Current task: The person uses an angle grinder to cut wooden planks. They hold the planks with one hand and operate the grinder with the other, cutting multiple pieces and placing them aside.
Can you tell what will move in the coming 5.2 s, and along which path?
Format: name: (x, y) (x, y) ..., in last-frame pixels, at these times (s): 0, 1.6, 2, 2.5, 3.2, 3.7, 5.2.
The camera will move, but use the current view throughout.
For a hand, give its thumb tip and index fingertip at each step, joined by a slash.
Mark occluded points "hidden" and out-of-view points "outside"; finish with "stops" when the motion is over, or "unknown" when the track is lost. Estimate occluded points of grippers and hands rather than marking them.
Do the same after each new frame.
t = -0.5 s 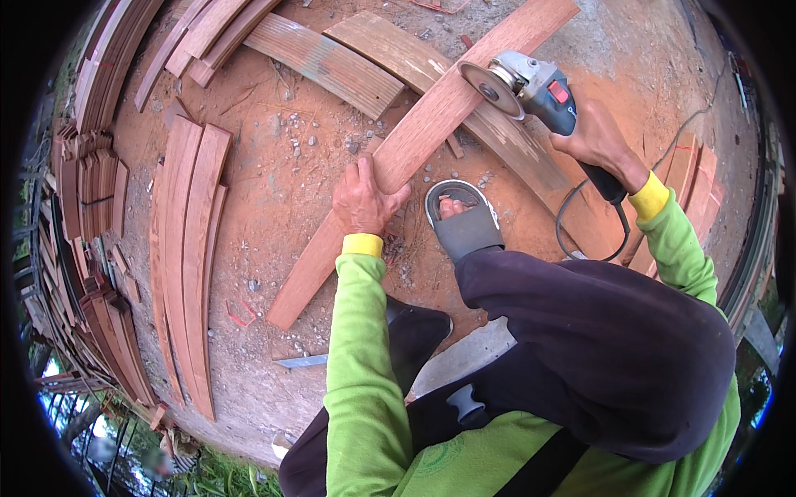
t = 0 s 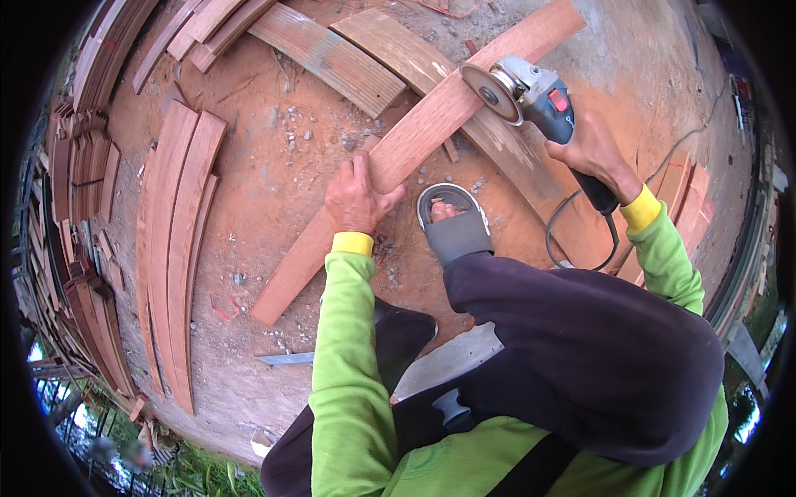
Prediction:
angle grinder: (547, 104) (546, 99) (544, 99) (541, 96) (540, 94) (537, 90) (588, 81)
long reddish wooden plank: (391, 162) (390, 162) (390, 163) (388, 164) (387, 165) (375, 180) (360, 186)
left hand: (398, 186)/(365, 158) (397, 187)/(365, 157) (398, 187)/(366, 161) (398, 186)/(366, 159) (398, 186)/(366, 161) (398, 186)/(367, 161) (360, 219)/(331, 183)
right hand: (554, 140)/(563, 103) (551, 134)/(560, 96) (551, 135)/(557, 94) (550, 134)/(558, 98) (549, 130)/(558, 95) (543, 126)/(557, 97) (577, 109)/(594, 95)

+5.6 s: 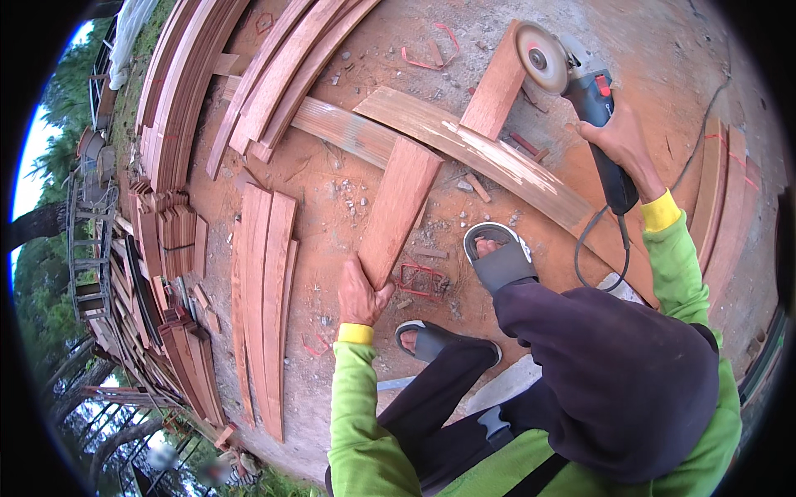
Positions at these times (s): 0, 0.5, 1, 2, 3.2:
angle grinder: (590, 94) (596, 96) (611, 89) (613, 97) (523, 27)
long reddish wooden plank: (393, 214) (354, 116) hidden hidden hidden
short reddish plank offcut: (498, 84) (498, 84) (498, 84) (496, 75) (387, 450)
left hand: (388, 281)/(355, 253) (342, 188)/(304, 157) (389, 152)/(355, 137) (501, 137)/(469, 105) (434, 430)/(420, 444)
right hand: (583, 122)/(599, 103) (589, 123)/(604, 100) (602, 114)/(615, 96) (600, 118)/(615, 102) (527, 71)/(550, 54)

